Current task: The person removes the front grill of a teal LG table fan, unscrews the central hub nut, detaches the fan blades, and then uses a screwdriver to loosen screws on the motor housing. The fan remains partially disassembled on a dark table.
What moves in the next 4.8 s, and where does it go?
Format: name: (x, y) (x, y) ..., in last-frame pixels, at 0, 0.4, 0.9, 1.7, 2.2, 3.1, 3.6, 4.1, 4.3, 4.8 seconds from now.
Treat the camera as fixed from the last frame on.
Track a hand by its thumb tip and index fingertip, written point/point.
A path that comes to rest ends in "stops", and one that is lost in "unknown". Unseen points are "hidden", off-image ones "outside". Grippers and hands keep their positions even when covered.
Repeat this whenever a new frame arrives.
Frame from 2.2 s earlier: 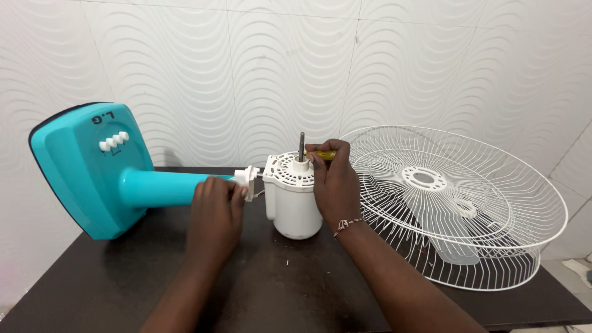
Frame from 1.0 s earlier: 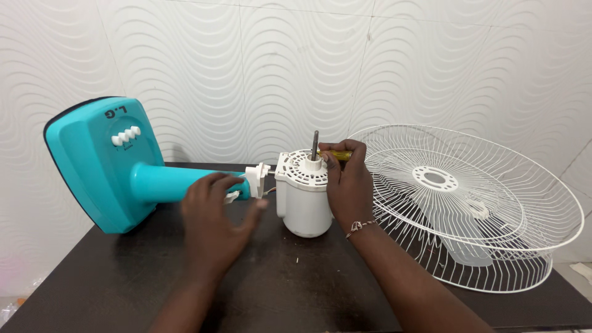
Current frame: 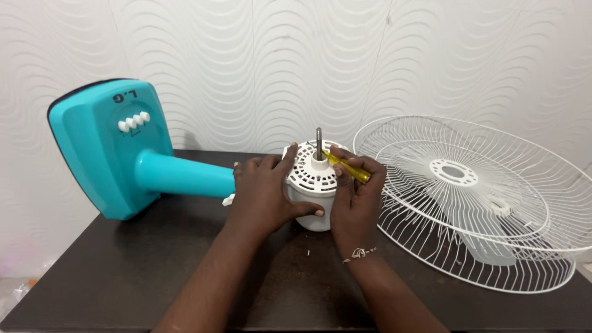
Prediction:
yellow-handled screwdriver: (344, 166) (333, 171) (324, 177) (335, 176) (330, 177) (305, 204) (303, 207) (331, 182) (332, 174) (336, 179)
left hand: (321, 217)/(293, 142) (305, 212)/(287, 146) (289, 206)/(274, 143) (283, 206)/(279, 157) (270, 204)/(279, 162) (276, 210)/(281, 162) (278, 212)/(282, 163) (278, 211)/(283, 164) (277, 210)/(282, 163) (291, 216)/(288, 159)
right hand: (340, 166)/(351, 161) (331, 178)/(343, 170) (326, 183)/(336, 175) (346, 174)/(348, 172) (337, 175)/(342, 174) (303, 204)/(302, 185) (305, 212)/(297, 193) (331, 188)/(330, 171) (329, 183)/(326, 167) (329, 184)/(330, 170)

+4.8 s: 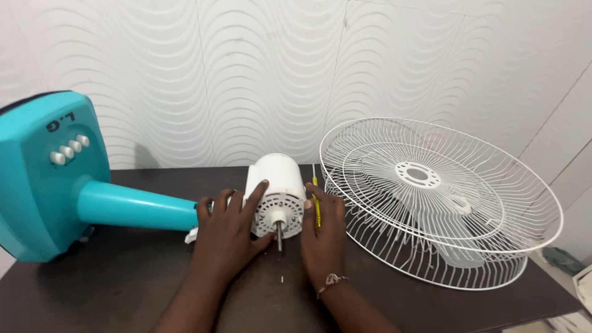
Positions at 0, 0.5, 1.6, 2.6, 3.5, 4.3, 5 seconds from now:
yellow-handled screwdriver: (316, 196) (287, 220) (298, 221) (294, 237) (294, 233) (293, 231) (291, 229)
left hand: (272, 237)/(264, 178) (271, 231)/(260, 175) (275, 232)/(261, 177) (273, 227)/(273, 179) (272, 226)/(274, 180) stops
right hand: (310, 202)/(309, 186) (288, 230)/(290, 204) (308, 231)/(295, 220) (301, 235)/(290, 238) (301, 228)/(281, 224) (293, 234)/(292, 209) (284, 222)/(290, 219)

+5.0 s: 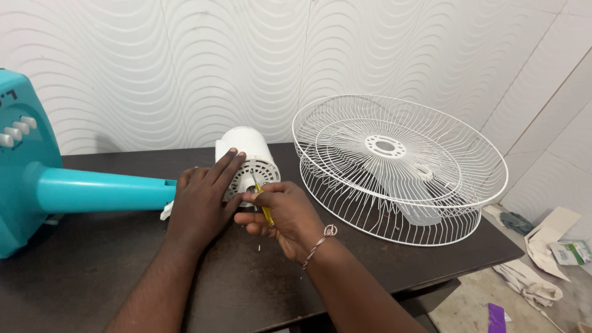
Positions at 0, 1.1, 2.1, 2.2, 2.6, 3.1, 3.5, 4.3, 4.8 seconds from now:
yellow-handled screwdriver: (263, 201) hidden (264, 192) (265, 191) (271, 201) (269, 201) (226, 184) (226, 200) (241, 197)
left hand: (243, 197)/(241, 154) (243, 201)/(241, 155) (244, 202)/(242, 156) (244, 201)/(243, 156) (240, 204)/(239, 155) (254, 209)/(242, 212) (235, 190)/(234, 196) (231, 209)/(223, 194) (245, 205)/(235, 216)
right hand: (255, 194)/(262, 192) (255, 208)/(259, 185) (255, 195)/(264, 187) (256, 192)/(268, 189) (273, 209)/(276, 198) (265, 212)/(276, 189) (242, 223)/(247, 202) (247, 127)/(237, 144) (244, 126)/(236, 146)

